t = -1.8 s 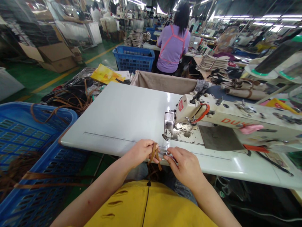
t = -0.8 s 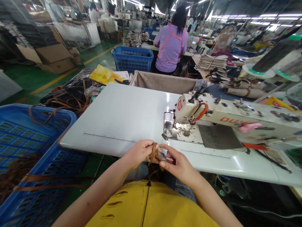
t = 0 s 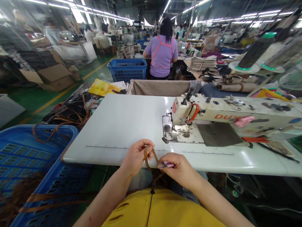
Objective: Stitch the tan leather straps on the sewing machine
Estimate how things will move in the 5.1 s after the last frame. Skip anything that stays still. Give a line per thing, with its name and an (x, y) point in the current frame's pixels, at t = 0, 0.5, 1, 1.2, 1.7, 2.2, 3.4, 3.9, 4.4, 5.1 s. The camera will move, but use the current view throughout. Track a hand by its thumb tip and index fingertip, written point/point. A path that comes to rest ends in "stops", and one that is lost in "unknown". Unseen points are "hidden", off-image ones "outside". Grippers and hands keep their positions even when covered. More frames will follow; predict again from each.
tan leather strap: (152, 152) (148, 153) (148, 153) (147, 154) (150, 153) (148, 152) (152, 159) (165, 172) (172, 179) (183, 188)
pink thread snips: (167, 165) (163, 154) (163, 155) (164, 155) (169, 152) (166, 158) (202, 138) (217, 126) (227, 127) (227, 126)
left hand: (154, 146)/(154, 146) (150, 147)/(151, 151) (151, 147)/(151, 152) (151, 148)/(152, 152) (153, 148)/(153, 153) (149, 148)/(149, 149) (156, 156)/(152, 155) (159, 157)/(154, 159) unknown
right hand: (161, 165)/(160, 168) (163, 155)/(165, 155) (163, 156)/(165, 156) (164, 156)/(166, 156) (168, 153)/(168, 158) (166, 159)/(169, 164) (202, 143)/(198, 143) (226, 133)/(220, 136) (265, 124)/(254, 118) (180, 176)/(176, 169)

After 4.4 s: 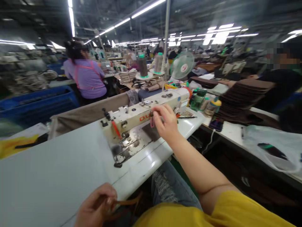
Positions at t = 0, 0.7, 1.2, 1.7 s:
tan leather strap: (126, 207) (141, 204) (134, 199) (113, 172)
right hand: (155, 114)/(150, 112) (130, 197)/(126, 194) (126, 195)/(123, 191) (128, 184)/(127, 177)

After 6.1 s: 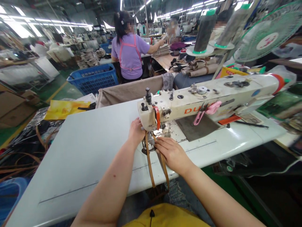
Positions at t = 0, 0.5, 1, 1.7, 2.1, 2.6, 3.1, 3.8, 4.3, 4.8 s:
tan leather strap: (152, 140) (152, 140) (147, 140) (135, 137) (142, 144) (146, 148) stops
pink thread snips: (200, 117) (200, 117) (200, 117) (200, 117) (200, 117) (200, 117) (199, 117) (197, 134) (174, 165) (164, 176)
right hand: (157, 150)/(153, 146) (157, 150)/(153, 145) (157, 149)/(153, 144) (158, 149)/(153, 144) (158, 149)/(153, 145) (166, 147)/(158, 146) (202, 122)/(201, 120) (195, 132)/(190, 135) (178, 167)/(175, 166) (162, 181)/(167, 175)

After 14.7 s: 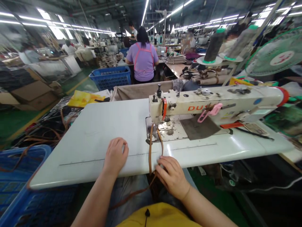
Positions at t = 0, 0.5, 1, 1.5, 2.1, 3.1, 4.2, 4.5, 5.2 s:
left hand: (125, 144)/(126, 146) (125, 144)/(126, 146) (150, 153)/(151, 145) (180, 224)/(176, 216) outside/(180, 217) (149, 126)/(144, 119) (151, 146)/(149, 141) unknown
right hand: (159, 170)/(155, 167) (164, 139)/(162, 136) (164, 138)/(161, 137) (159, 148)/(158, 143) (160, 148)/(157, 143) (161, 149)/(158, 146) (157, 156)/(163, 151) stops

